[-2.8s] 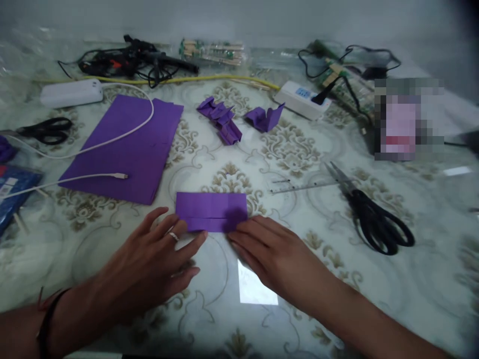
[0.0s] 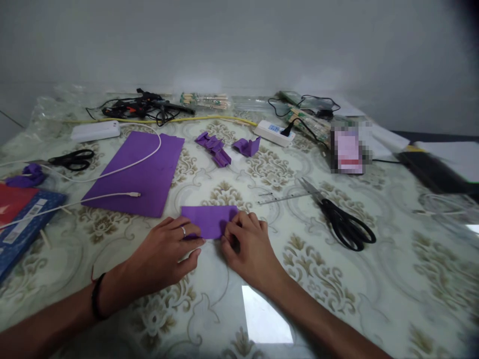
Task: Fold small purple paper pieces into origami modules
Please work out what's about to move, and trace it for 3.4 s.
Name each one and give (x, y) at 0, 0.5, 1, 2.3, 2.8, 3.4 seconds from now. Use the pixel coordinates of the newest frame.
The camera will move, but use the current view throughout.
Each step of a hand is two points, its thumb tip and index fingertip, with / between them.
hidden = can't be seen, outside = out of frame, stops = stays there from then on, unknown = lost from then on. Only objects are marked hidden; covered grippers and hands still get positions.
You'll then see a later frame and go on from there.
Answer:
purple folded paper strip: (210, 221) (208, 222) (212, 227) (217, 272) (218, 266) (205, 237)
left hand: (196, 246)/(206, 246) (178, 244)/(185, 250) (181, 244)/(181, 252) (201, 268)/(226, 258) (204, 304)/(227, 272) (195, 257)/(206, 257)
right hand: (226, 238)/(227, 245) (243, 238)/(246, 247) (237, 213)/(235, 203) (243, 255)/(218, 247) (237, 281)/(222, 272) (226, 250)/(222, 253)

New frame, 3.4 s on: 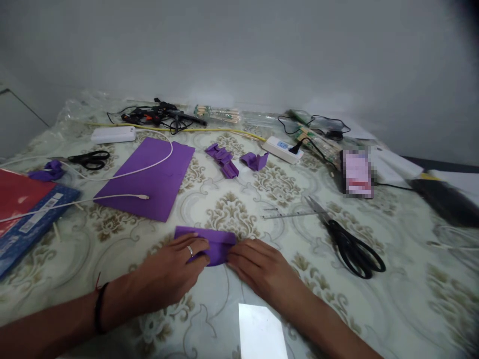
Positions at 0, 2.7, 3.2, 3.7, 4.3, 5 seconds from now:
purple folded paper strip: (208, 245) (220, 229) stops
left hand: (197, 264)/(208, 266) (203, 241)/(218, 241) (201, 257)/(218, 246) (201, 260)/(218, 246) (193, 247)/(208, 235) (211, 262)/(225, 252)
right hand: (229, 261)/(224, 264) (239, 225)/(231, 229) (239, 227)/(232, 226) unknown

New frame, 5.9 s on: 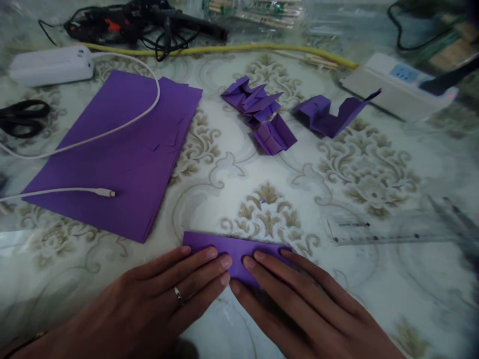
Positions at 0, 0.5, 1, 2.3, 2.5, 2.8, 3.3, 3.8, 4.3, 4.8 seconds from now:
purple folded paper strip: (237, 257) (236, 258) (236, 259) outside outside outside outside outside outside hidden
left hand: (195, 324)/(225, 283) (179, 328)/(213, 282) (164, 320)/(200, 280) outside outside outside unknown
right hand: (262, 315)/(229, 283) (279, 320)/(244, 303) (324, 331)/(281, 305) outside unknown

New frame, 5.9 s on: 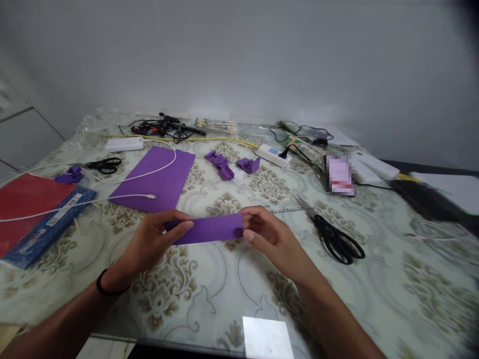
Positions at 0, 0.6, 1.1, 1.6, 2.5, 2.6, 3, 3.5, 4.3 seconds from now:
purple folded paper strip: (210, 228) (220, 237) (210, 232) (208, 228) (204, 236) (205, 236) (207, 222) (206, 222) (204, 259)
left hand: (192, 224)/(193, 227) (200, 246)/(211, 221) (200, 240)/(206, 229) (201, 239)/(194, 229) (199, 233)/(200, 230) (199, 233)/(201, 229) (209, 255)/(213, 239) (205, 243)/(191, 220) (211, 244)/(205, 249)
right hand: (238, 231)/(237, 221) (239, 243)/(224, 244) (237, 239)/(220, 239) (224, 239)/(216, 234) (221, 256)/(207, 255) (219, 261)/(207, 255) (216, 249)/(214, 249) (213, 243)/(218, 245) (222, 243)/(212, 233)

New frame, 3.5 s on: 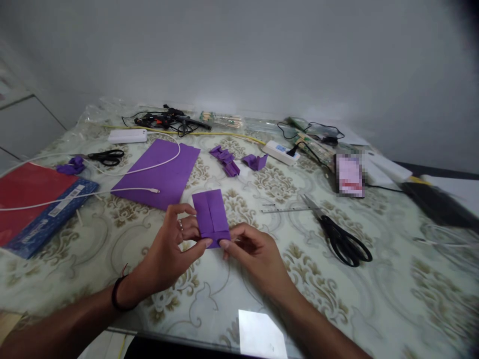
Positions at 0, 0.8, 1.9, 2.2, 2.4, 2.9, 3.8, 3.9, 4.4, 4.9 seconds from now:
purple folded paper strip: (212, 218) (209, 256) (217, 271) (213, 256) (219, 232) (220, 231) (215, 230) (212, 232) (212, 254) (217, 261)
left hand: (210, 241)/(196, 216) (216, 242)/(210, 246) (212, 236)/(218, 232) (213, 243)/(208, 223) (204, 239)/(201, 236) (198, 241)/(213, 247) (207, 236)/(196, 216) (204, 232)/(190, 205) (209, 239)/(209, 207) (210, 237)/(202, 250)
right hand: (218, 240)/(224, 242) (228, 240)/(218, 230) (225, 239)/(225, 239) (226, 239)/(228, 239) (227, 244)/(235, 228) (232, 254)/(225, 264) (222, 241)/(230, 228) (221, 244)/(228, 235) (224, 238)/(226, 222) (224, 240)/(232, 238)

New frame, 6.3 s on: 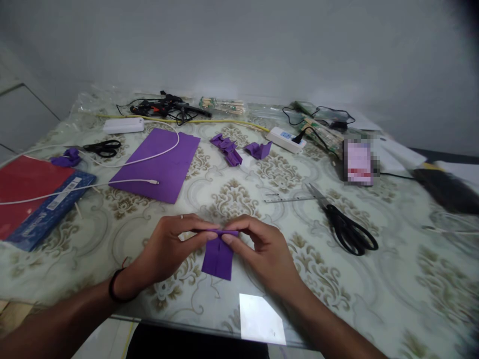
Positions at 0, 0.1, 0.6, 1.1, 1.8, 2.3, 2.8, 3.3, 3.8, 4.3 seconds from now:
purple folded paper strip: (219, 254) (218, 253) (211, 251) (211, 251) (209, 260) (209, 258) (207, 263) (206, 262) (209, 249) (210, 249)
left hand: (216, 234)/(221, 228) (217, 235)/(219, 222) (215, 238)/(219, 226) (217, 238)/(222, 235) (214, 241)/(212, 248) (219, 238)/(220, 244) (219, 246)/(211, 255) (218, 246)/(190, 253) (218, 239)/(203, 249) (216, 238)/(198, 250)
right hand: (223, 234)/(225, 235) (223, 231)/(227, 236) (225, 228)/(227, 232) (220, 232)/(226, 242) (219, 234)/(220, 236) (220, 233)/(220, 237) (219, 234)/(216, 237) (218, 234)/(216, 239) (221, 231)/(220, 233) (211, 235)/(228, 252)

